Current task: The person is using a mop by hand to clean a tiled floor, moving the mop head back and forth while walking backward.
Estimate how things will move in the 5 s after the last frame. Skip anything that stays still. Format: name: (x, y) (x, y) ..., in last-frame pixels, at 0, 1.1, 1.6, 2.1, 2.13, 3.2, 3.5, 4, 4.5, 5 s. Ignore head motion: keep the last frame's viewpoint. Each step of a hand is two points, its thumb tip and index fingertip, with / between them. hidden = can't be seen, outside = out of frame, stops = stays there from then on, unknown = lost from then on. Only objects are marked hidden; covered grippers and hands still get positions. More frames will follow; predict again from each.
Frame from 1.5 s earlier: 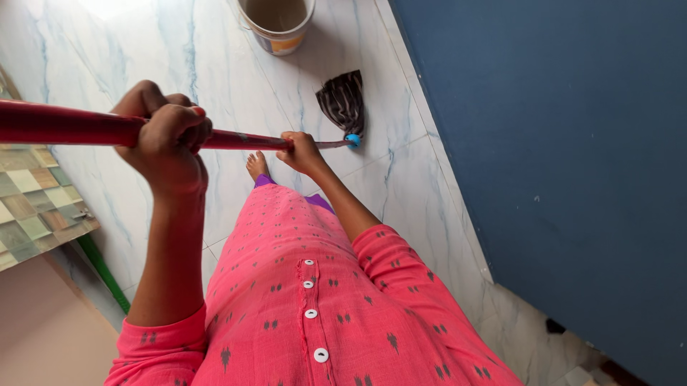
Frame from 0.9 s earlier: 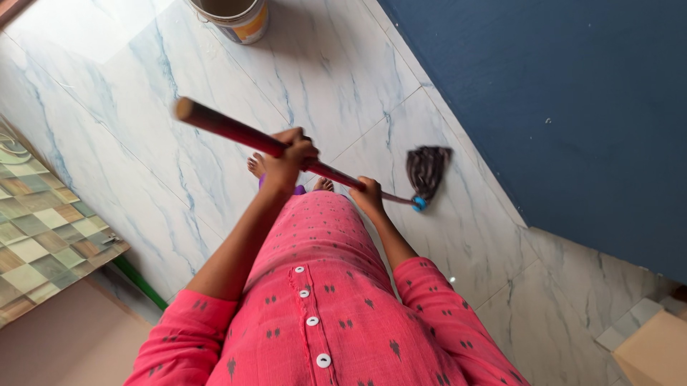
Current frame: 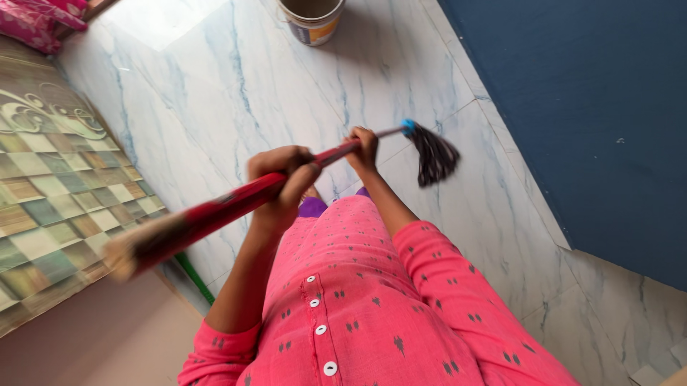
red-handled mop: (354, 145) (342, 193) (433, 240) (452, 269) (451, 267) (265, 170) (315, 200) (410, 259) (448, 305) (433, 260)
left hand: (312, 168)/(290, 184) (267, 211)/(253, 248) (404, 211)/(394, 224) (460, 254)/(442, 252) (457, 251)/(439, 249) (181, 212)/(160, 256) (222, 223)/(202, 263) (369, 227)/(359, 239) (450, 288)/(435, 286) (429, 273)/(411, 279)
right hand: (344, 140)/(356, 143) (319, 190)/(330, 189) (406, 232)/(413, 235) (430, 256)/(438, 267) (427, 253)/(435, 264) (248, 168)/(260, 164) (288, 190)/(298, 189) (380, 248)/(388, 248) (422, 285)/(430, 296) (407, 239)/(411, 245)

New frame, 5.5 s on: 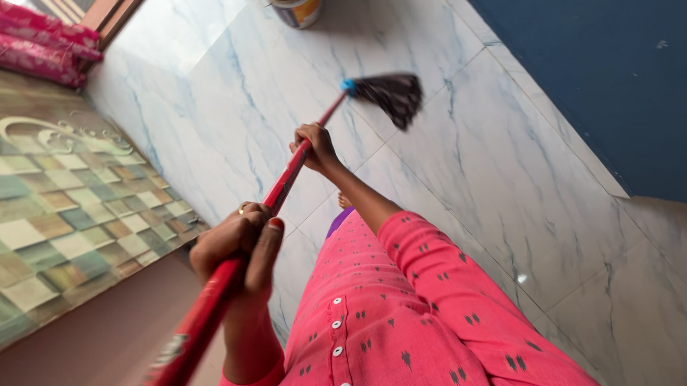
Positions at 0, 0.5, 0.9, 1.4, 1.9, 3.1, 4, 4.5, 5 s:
red-handled mop: (305, 147) (281, 188) (361, 231) (486, 264) (504, 256) (355, 312) (380, 263) (439, 246) (443, 262)
left hand: (275, 218)/(244, 260) (191, 254)/(190, 302) (283, 267)/(269, 314) (466, 242)/(448, 257) (519, 250)/(492, 251) outside outside (420, 324)/(425, 343) (458, 351)/(461, 371)
right hand: (292, 145)/(303, 145) (280, 187)/(286, 185) (340, 223)/(351, 219) (460, 251)/(468, 256) (477, 237)/(484, 248) (358, 298)/(355, 293) (378, 245)/(377, 240) (432, 223)/(433, 218) (419, 232)/(433, 224)

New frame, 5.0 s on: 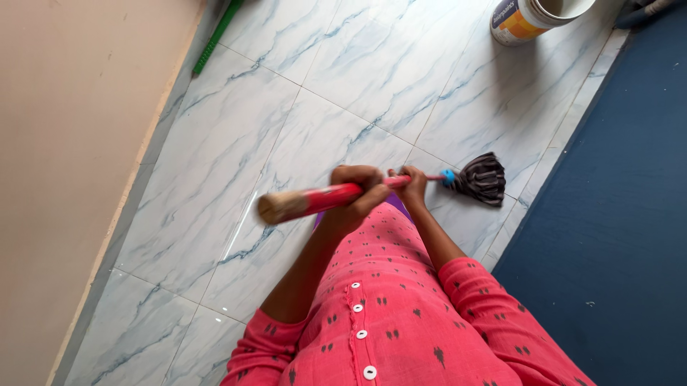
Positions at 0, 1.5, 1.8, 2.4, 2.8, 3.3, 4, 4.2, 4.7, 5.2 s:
red-handled mop: (404, 180) (359, 167) (405, 151) (330, 156) (293, 242) (292, 190) (410, 130) (406, 134) (319, 122) (210, 281)
left hand: (383, 186)/(364, 197) (275, 194)/(260, 213) (346, 165)/(329, 179) (312, 238)/(316, 263) (338, 260)/(325, 297) (234, 296)/(225, 319) (345, 60)/(347, 88) (363, 57)/(351, 86) (249, 166)/(238, 188) outside
right hand: (388, 172)/(401, 182) (349, 173)/(355, 170) (385, 151)/(395, 156) (303, 164)/(319, 160) (282, 260)/(287, 251) (290, 190)/(292, 189) (398, 134)/(405, 136) (395, 134)/(403, 144) (307, 127)/(323, 126) (226, 290)/(229, 279)

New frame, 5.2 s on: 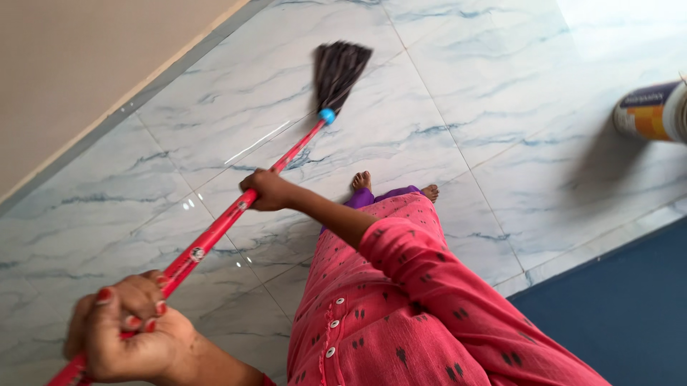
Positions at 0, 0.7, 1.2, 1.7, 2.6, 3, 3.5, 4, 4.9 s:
red-handled mop: (249, 197) (360, 163) (486, 198) (602, 148) outside outside (582, 150) (622, 124) outside
left hand: (104, 300)/(129, 322) (245, 139)/(236, 156) (476, 160)/(458, 161) (671, 99)/(652, 75) outside outside outside outside outside
right hand: (246, 207)/(254, 198) (358, 167)/(356, 166) (461, 191)/(463, 195) (543, 146)/(543, 159) outside (627, 73)/(636, 75) (534, 144)/(521, 152) (568, 131)/(549, 139) outside

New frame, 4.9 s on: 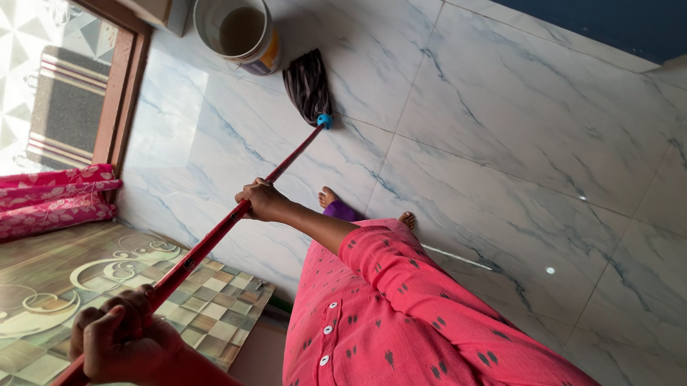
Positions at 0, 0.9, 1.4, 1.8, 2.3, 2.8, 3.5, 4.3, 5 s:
red-handled mop: (246, 205) (516, 233) (468, 249) (305, 240) (219, 283) (360, 253) (545, 355) (618, 324) (573, 100)
left hand: (111, 321)/(115, 344) (491, 218)/(478, 227) (441, 265)/(422, 269) (217, 342)/(206, 357) outside (241, 298)/(243, 317) (573, 354)/(566, 363) outside/(683, 323) (556, 117)/(575, 100)
right hand: (240, 217)/(247, 209) (485, 223)/(493, 224) (443, 228)/(452, 236) (301, 220)/(310, 222) (221, 282)/(226, 278) (343, 242)/(350, 243) (504, 312)/(507, 323) (563, 295)/(565, 303) (514, 99)/(526, 105)

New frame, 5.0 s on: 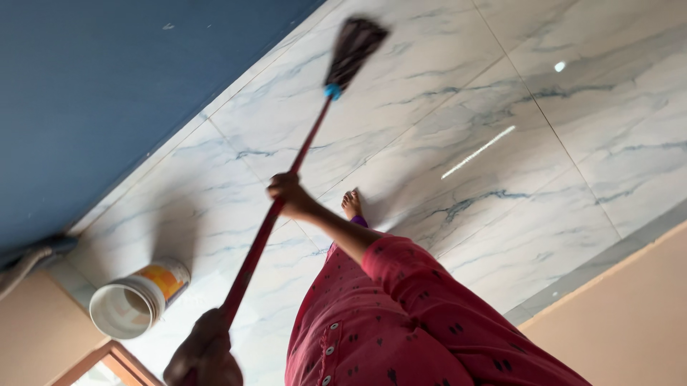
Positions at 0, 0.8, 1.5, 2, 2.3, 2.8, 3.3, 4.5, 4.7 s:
red-handled mop: (279, 203) (298, 199) (576, 88) (604, 172) (619, 152) outside outside outside outside
left hand: (227, 335)/(220, 320) (204, 299)/(203, 312) (593, 25)/(573, 39) (662, 102)/(650, 110) outside/(674, 85) outside outside outside outside
right hand: (274, 202)/(281, 201) (300, 206)/(288, 207) (515, 107)/(523, 107) (555, 175)/(559, 179) (572, 166)/(575, 164) (523, 14)/(535, 8) outside outside outside

